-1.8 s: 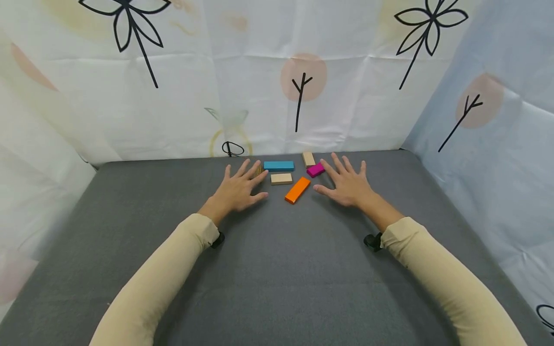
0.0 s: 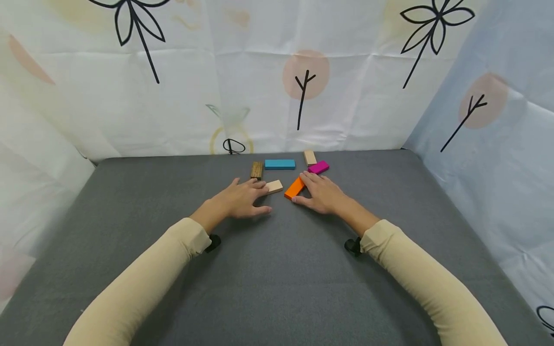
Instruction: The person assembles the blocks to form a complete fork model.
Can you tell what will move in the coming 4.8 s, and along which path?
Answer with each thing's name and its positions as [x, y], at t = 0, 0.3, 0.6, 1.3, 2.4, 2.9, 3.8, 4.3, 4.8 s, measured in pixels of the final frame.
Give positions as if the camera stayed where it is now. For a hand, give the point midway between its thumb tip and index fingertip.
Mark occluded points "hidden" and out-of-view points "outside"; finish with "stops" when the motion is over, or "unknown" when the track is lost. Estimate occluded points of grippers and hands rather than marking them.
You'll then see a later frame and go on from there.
light wooden block: [273, 187] [272, 194] [272, 201] [283, 217] [289, 225] [290, 227] [293, 229] stops
long orange block: [296, 186] [295, 187] [294, 187] [290, 188] [290, 192] [290, 194] [290, 201] stops
left hand: [269, 199] [268, 209] [271, 219] [279, 234] [287, 231] [289, 235] [293, 239] stops
right hand: [296, 187] [296, 186] [296, 186] [290, 184] [289, 188] [288, 193] [288, 200] [289, 203] unknown

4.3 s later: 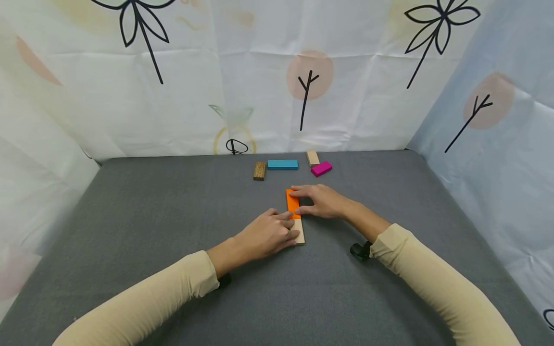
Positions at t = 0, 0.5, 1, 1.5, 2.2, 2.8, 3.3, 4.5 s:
left hand: [295, 242] [296, 243] [296, 243] [297, 242] [292, 232] [289, 229] [285, 217] [277, 171]

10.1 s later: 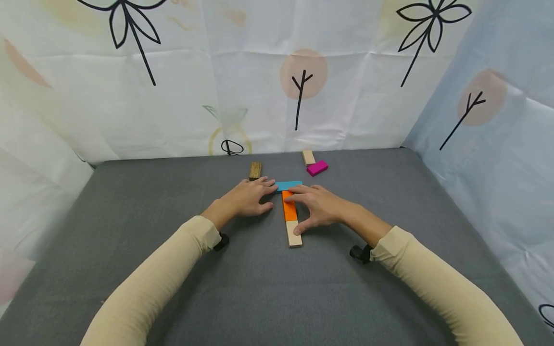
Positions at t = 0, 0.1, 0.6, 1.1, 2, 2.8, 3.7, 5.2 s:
dark brown wooden block: [255, 171] [255, 171] [255, 171] [256, 171] [262, 174] [267, 173] [270, 174] hidden
left hand: [275, 195] [274, 195] [256, 178] [256, 178] [258, 174] [264, 175] [269, 176] [278, 183]

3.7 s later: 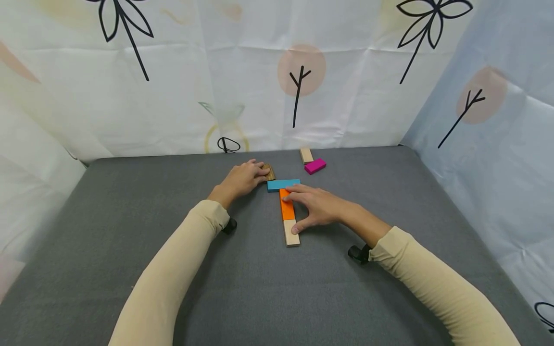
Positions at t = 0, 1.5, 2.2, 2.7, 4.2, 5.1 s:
magenta block: [315, 166] [315, 166] [315, 166] [315, 166] [315, 167] [301, 171]
left hand: [267, 174] [275, 181] [280, 200] [279, 211] [287, 215] [287, 215]

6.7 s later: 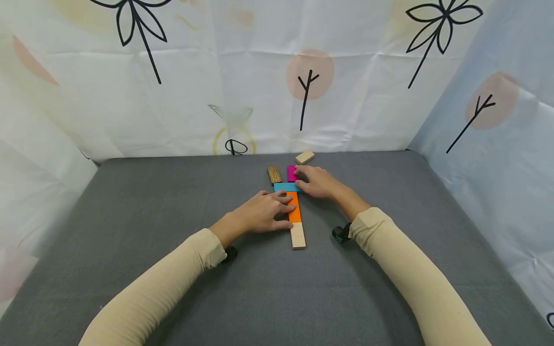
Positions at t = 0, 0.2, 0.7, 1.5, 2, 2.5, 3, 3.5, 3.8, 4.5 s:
right hand: [294, 178] [295, 177] [293, 178] [293, 179] [293, 178] [294, 170] [290, 174] [295, 165] [297, 166] [300, 177]

